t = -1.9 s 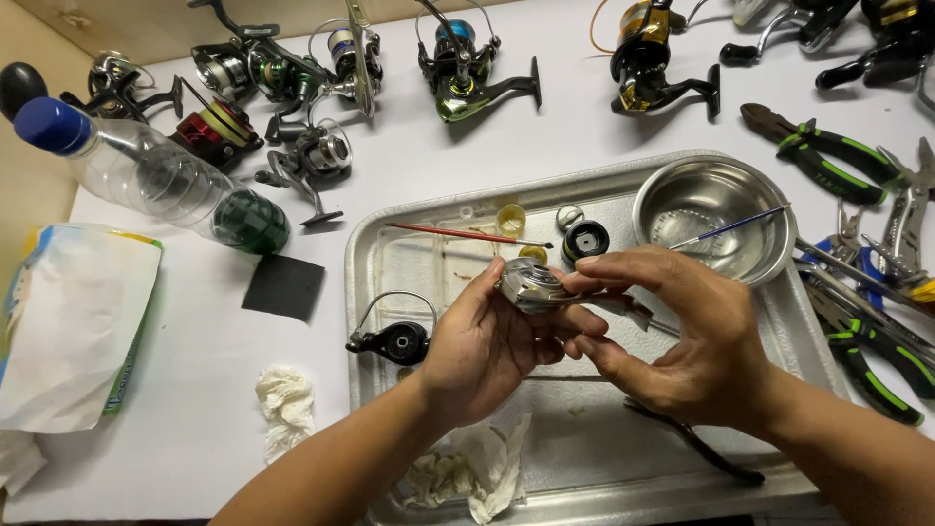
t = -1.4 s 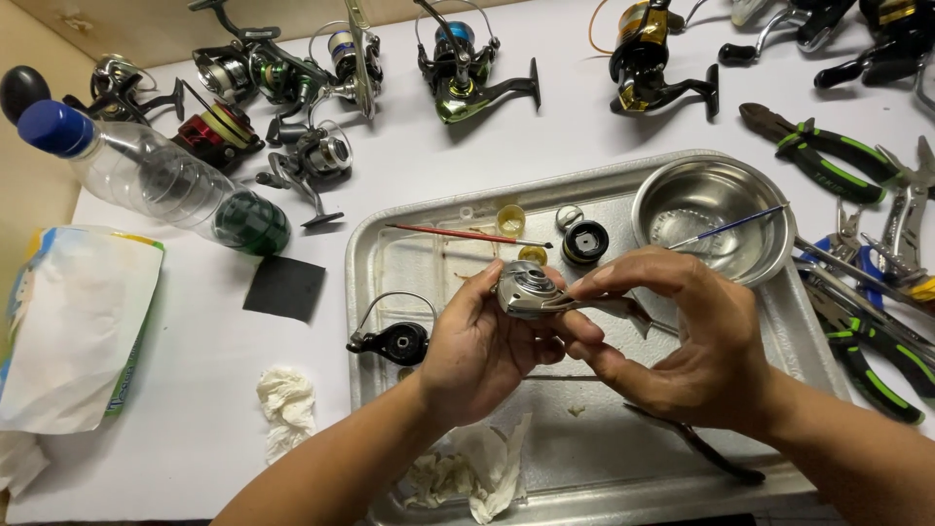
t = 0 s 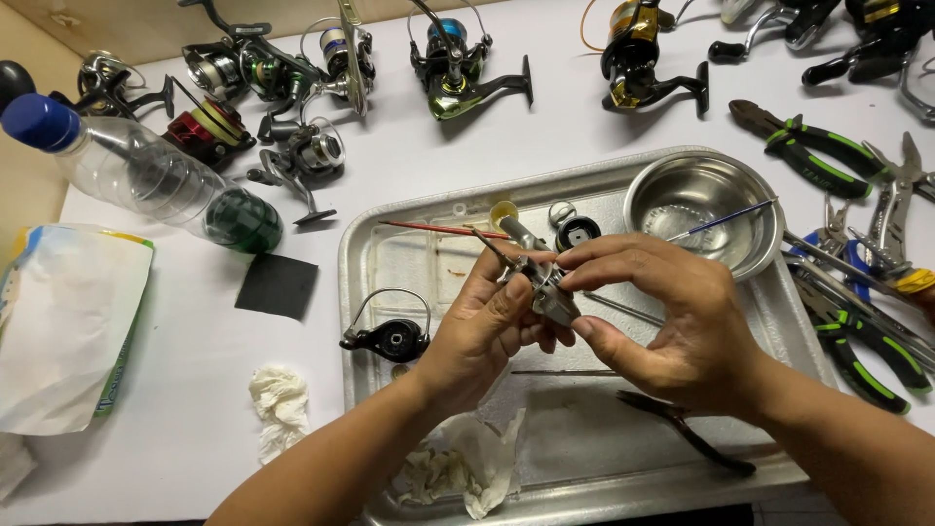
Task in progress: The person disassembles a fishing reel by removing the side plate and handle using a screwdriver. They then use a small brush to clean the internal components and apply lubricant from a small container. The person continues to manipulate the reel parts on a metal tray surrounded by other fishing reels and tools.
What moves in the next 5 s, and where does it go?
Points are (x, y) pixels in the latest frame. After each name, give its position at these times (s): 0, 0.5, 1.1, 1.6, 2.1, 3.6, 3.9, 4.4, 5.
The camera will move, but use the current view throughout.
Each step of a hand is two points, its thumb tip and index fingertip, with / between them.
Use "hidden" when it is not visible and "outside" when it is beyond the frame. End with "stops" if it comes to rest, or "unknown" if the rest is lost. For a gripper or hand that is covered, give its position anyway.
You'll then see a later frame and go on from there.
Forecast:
silver fishing reel body: (538, 281) (548, 286) (556, 297) (556, 288) (556, 276) (568, 302) stops
reel side plate: (557, 300) (566, 309) (573, 313) (572, 302) (575, 279) (590, 303) stops
left hand: (522, 285)/(548, 261) (547, 298)/(553, 286) (560, 311)/(560, 286) (552, 295)/(570, 275) (532, 279)/(564, 247) (565, 321)/(580, 250) (563, 318)/(582, 247) stops
right hand: (573, 321)/(568, 286) (576, 319)/(574, 276) (581, 333)/(565, 271) (576, 322)/(568, 260) (562, 309)/(585, 238) (577, 312)/(584, 285) stops

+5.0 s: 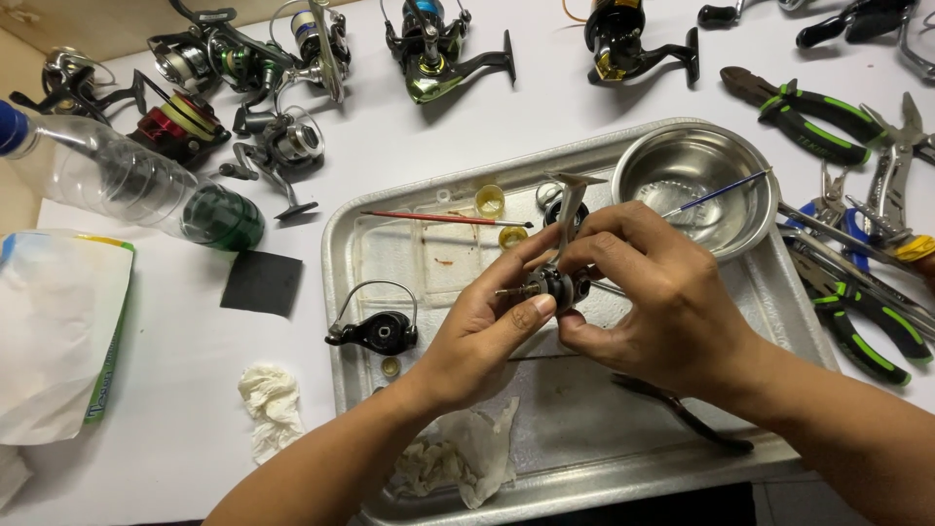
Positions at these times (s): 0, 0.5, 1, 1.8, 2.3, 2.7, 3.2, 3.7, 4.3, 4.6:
silver fishing reel body: (552, 283) (554, 286) (550, 277) (520, 257) (501, 238) (490, 220) (475, 222) (466, 230) (470, 219) (506, 317)
reel side plate: (577, 286) (579, 290) (586, 294) (590, 258) (581, 266) (572, 284) (571, 301) (570, 301) (617, 226) (670, 204)
left hand: (549, 301)/(562, 224) (546, 296)/(561, 231) (532, 280)/(549, 225) (483, 263)/(518, 204) (463, 259)/(498, 190) (448, 232)/(463, 177) (425, 235)/(455, 179) (411, 233)/(456, 195) (420, 211)/(463, 195) (467, 288)/(504, 273)
right hand: (562, 300)/(570, 266) (568, 304)/(572, 268) (571, 304)/(577, 274) (600, 274)/(582, 218) (601, 288)/(582, 234) (601, 307)/(575, 249) (603, 326)/(580, 258) (599, 326)/(574, 259) (646, 259)/(632, 184) (700, 246)/(701, 158)

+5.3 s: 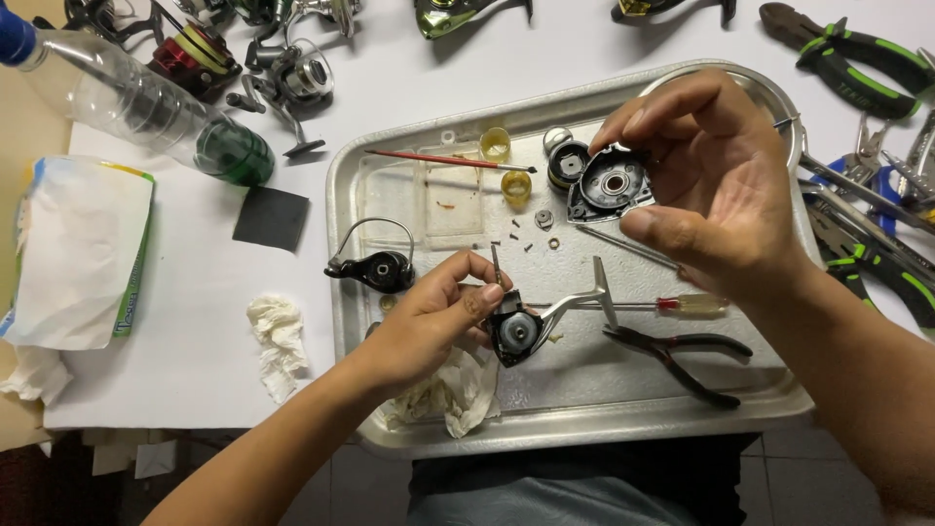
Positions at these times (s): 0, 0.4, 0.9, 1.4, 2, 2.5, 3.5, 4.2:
silver fishing reel body: (516, 330) (405, 306) (285, 283) (309, 284) (314, 298) (393, 280) (528, 254) (527, 265)
reel side plate: (612, 184) (610, 167) (526, 257) (462, 279) (452, 283) hidden hidden hidden
left hand: (499, 291)/(501, 298) (364, 270)/(375, 268) (215, 281)/(236, 262) (238, 286)/(257, 269) (245, 297)/(263, 283) (343, 275)/(346, 263) (498, 215)/(496, 212) (493, 224)/(491, 229)
right hand: (637, 219)/(649, 134) (626, 204)/(645, 121) (534, 283)/(517, 234) (468, 308)/(446, 269) (453, 265)/(448, 272) (456, 277)/(456, 290) (604, 181)/(596, 184) (586, 200)/(569, 169)

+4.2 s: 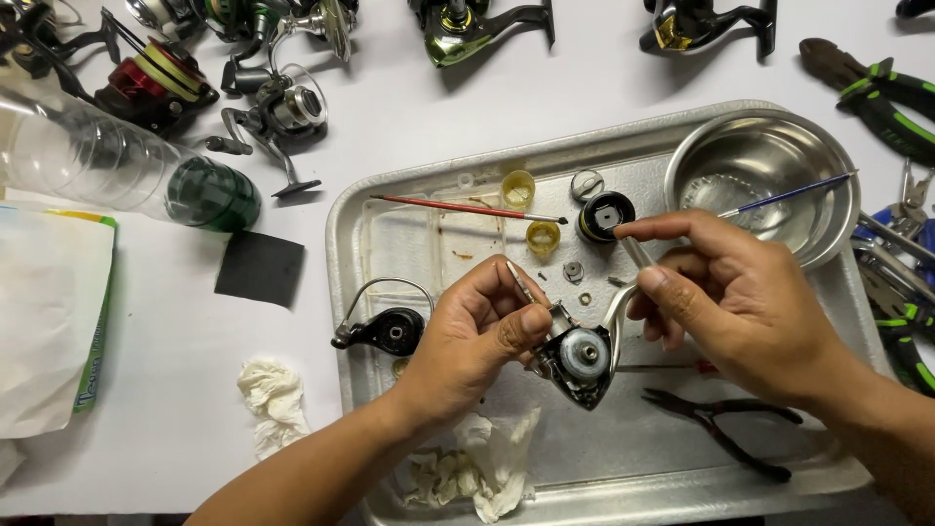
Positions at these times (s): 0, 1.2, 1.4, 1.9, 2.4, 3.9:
silver fishing reel body: (581, 355) (578, 352) (604, 358) (624, 380) (600, 341) (610, 350)
left hand: (547, 316)/(538, 313) (541, 311)/(533, 302) (564, 353)/(562, 314) (593, 413)/(602, 346) (584, 393)/(569, 325) (583, 378)/(575, 324)
right hand: (645, 279)/(618, 235) (661, 273)/(639, 225) (682, 262)/(661, 215) (668, 273)/(656, 226) (626, 348)/(636, 329) (641, 329)/(641, 314)

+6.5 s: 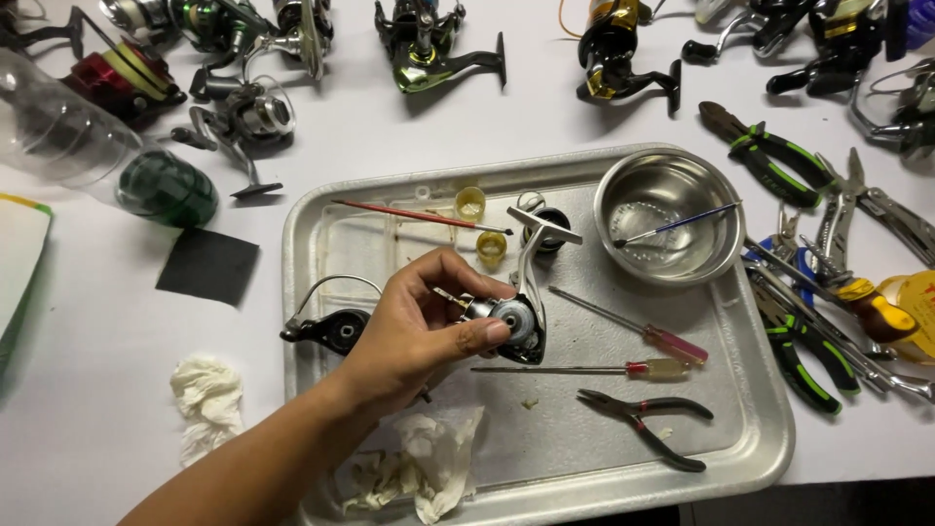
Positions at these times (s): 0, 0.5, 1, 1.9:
silver fishing reel body: (511, 323) (512, 325) (513, 326) (530, 329)
left hand: (503, 333)/(487, 299) (504, 337)/(485, 300) (507, 334)/(486, 302) (529, 367)/(511, 312)

